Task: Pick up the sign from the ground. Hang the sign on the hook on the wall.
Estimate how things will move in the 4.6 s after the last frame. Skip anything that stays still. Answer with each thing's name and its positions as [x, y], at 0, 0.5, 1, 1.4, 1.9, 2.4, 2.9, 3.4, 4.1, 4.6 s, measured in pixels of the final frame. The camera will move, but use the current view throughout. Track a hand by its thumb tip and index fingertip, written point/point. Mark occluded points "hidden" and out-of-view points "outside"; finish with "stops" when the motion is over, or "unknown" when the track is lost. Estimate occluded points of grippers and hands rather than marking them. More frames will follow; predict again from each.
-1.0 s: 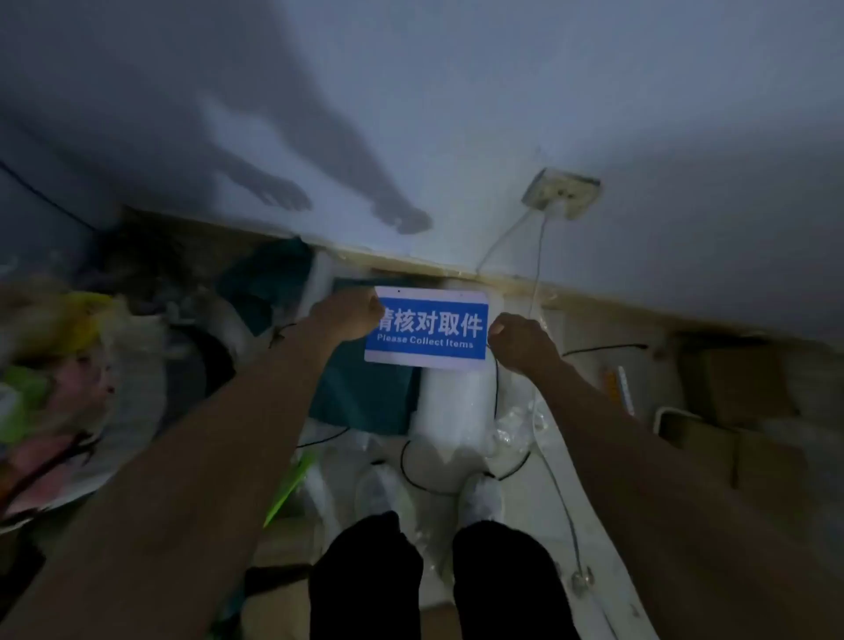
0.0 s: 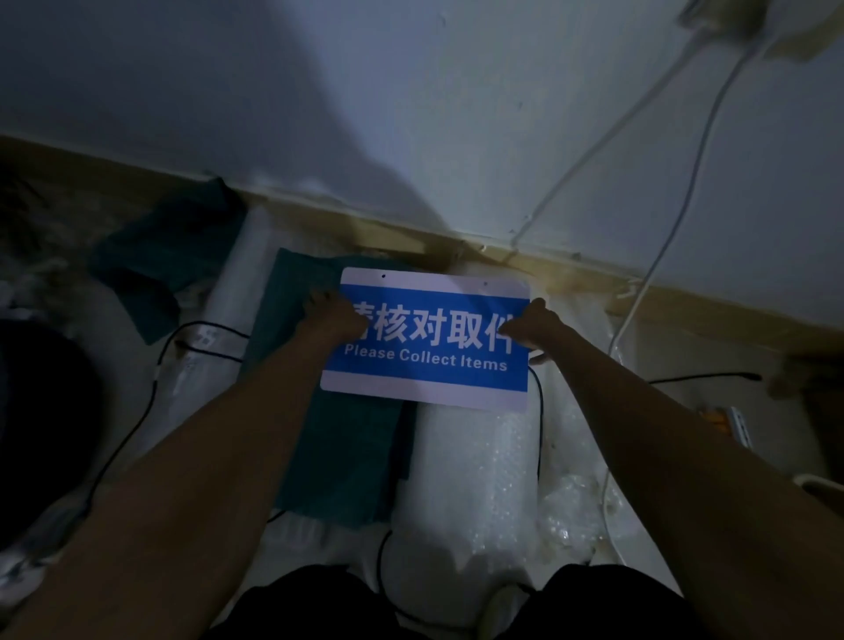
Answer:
blue and white sign: [429, 338] [429, 334] [438, 280] hidden hidden hidden hidden hidden hidden hidden
left hand: [369, 320]/[328, 291] [369, 301]/[356, 311] [331, 214]/[325, 242] unknown
right hand: [494, 331]/[529, 312] [499, 322]/[515, 318] [561, 278]/[586, 259] unknown

